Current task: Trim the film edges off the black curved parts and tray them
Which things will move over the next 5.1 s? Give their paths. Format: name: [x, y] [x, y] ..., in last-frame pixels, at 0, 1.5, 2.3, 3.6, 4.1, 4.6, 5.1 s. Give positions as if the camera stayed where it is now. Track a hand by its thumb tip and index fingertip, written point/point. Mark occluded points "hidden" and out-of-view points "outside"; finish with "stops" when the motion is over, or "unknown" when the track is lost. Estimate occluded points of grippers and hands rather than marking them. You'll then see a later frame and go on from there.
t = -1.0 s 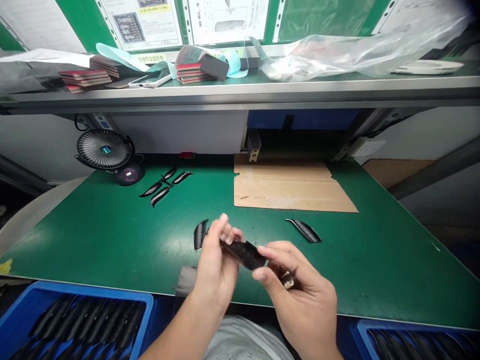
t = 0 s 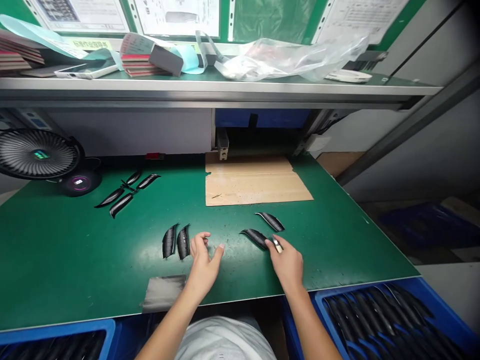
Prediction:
craft knife with cream handle: [277, 246] [227, 277] [255, 251] [233, 255] stops
black curved plastic part: [271, 221] [173, 271] [229, 240] [238, 237] stops
black curved plastic part: [183, 241] [183, 241] [183, 241] [164, 293] [153, 290] [142, 297] [169, 287]
left hand: [218, 243]/[210, 237] [133, 238]/[150, 273] [225, 243]/[219, 233] [155, 276]/[166, 282] [112, 262]/[118, 263] [113, 265]/[121, 265] [112, 266]/[121, 265]
right hand: [272, 239]/[274, 236] [210, 270]/[197, 259] [242, 247]/[245, 247] [187, 292]/[177, 274] [172, 292]/[168, 276] [182, 296]/[165, 287] [181, 284]/[173, 271]

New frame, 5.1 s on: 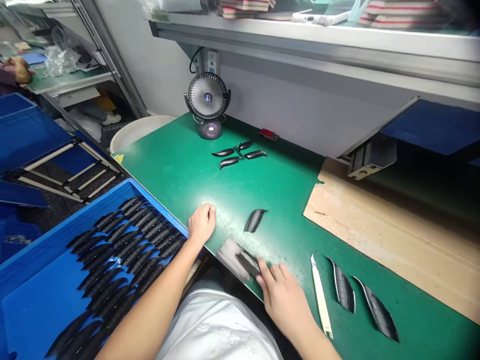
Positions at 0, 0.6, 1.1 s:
black curved plastic part: [249, 264] [246, 253] [250, 265]

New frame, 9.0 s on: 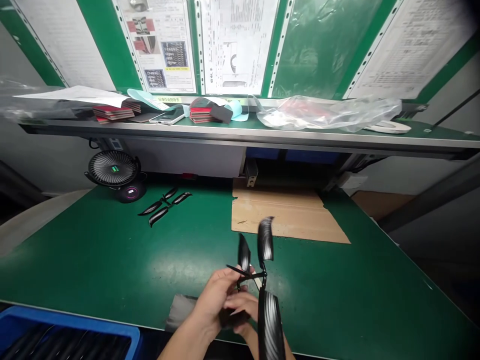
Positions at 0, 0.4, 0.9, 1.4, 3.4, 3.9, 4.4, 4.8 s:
black plastic sprue: [250, 275] [246, 284] [257, 300] [242, 265] hidden [88, 238] hidden hidden
black curved plastic part: [244, 253] [242, 241] [232, 241] [222, 240] hidden hidden [180, 291] [196, 267]
black curved plastic part: [234, 318] [237, 327] [298, 315] [265, 308] hidden hidden [212, 254] [221, 253]
black curved plastic part: [265, 240] [269, 266] [269, 277] [288, 260] hidden hidden hidden [285, 266]
black curved plastic part: [270, 324] [289, 273] [268, 285] [300, 262] hidden hidden hidden [298, 265]
left hand: [240, 264]/[240, 273] [232, 255]/[231, 270] [253, 303]/[260, 306] [230, 262]/[232, 264] unknown

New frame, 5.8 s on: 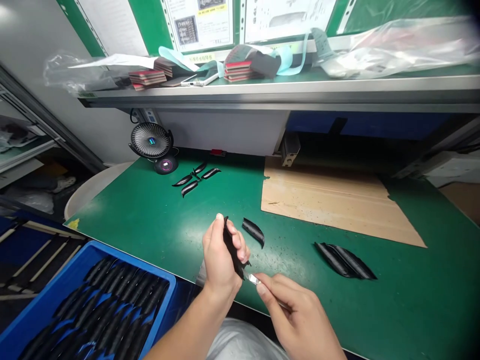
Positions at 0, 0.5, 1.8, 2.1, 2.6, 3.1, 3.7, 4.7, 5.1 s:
craft knife with cream handle: [263, 287] [273, 281] [263, 254] [268, 246] [275, 253] [263, 280] [267, 281] [286, 288] [339, 269]
black curved plastic part: [233, 250] [231, 246] [226, 237] stops
black curved plastic part: [253, 231] [253, 231] [253, 231] [253, 228] [246, 263] [232, 239] [232, 242] [208, 225] [216, 231]
left hand: [221, 212]/[233, 230] [217, 213]/[227, 226] [256, 233]/[255, 240] [211, 213]/[195, 195] [254, 226]/[267, 244] [220, 204]/[228, 216] [216, 209]/[232, 227] [215, 207]/[214, 211] [220, 219]/[220, 217]
right hand: [263, 285]/[252, 286] [269, 281]/[261, 267] [265, 258]/[262, 248] [261, 247]/[266, 239] [280, 248]/[262, 237] [264, 284]/[252, 266] [265, 281]/[254, 273] [273, 278]/[273, 296] [331, 264]/[330, 257]

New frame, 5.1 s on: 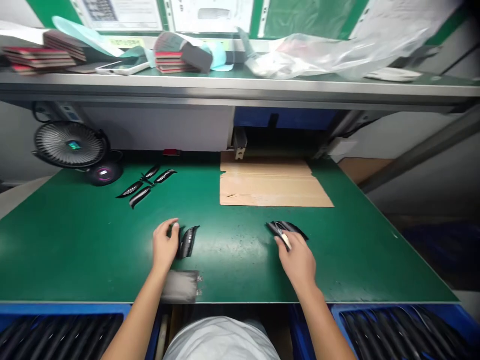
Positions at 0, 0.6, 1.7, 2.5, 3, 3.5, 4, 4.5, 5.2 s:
craft knife with cream handle: [285, 240] [271, 267] [233, 280] [258, 285] [286, 248] [300, 236] [241, 273] [237, 281] [269, 289]
black curved plastic part: [174, 238] [181, 246] [181, 246] [181, 246] [181, 246] [181, 246] hidden hidden hidden
black curved plastic part: [277, 231] [232, 239] [190, 270] [198, 258] [266, 234] [277, 236] stops
black curved plastic part: [295, 230] [295, 230] [295, 230] [295, 230] [295, 230] [279, 216] [205, 255] [197, 271] [203, 258]
left hand: [178, 224]/[180, 221] [227, 216]/[222, 223] [160, 239]/[175, 267] [166, 228]/[175, 256] [232, 236]/[226, 223] [259, 240]/[244, 216] [185, 225]/[184, 248] [178, 244]/[177, 268] [184, 230]/[183, 253]
right hand: [279, 238]/[279, 232] [264, 270]/[260, 242] [221, 272]/[209, 259] [239, 279]/[224, 254] [277, 244]/[275, 246] [286, 228]/[283, 230] [232, 271]/[226, 243] [224, 275]/[211, 270] [242, 279]/[227, 256]

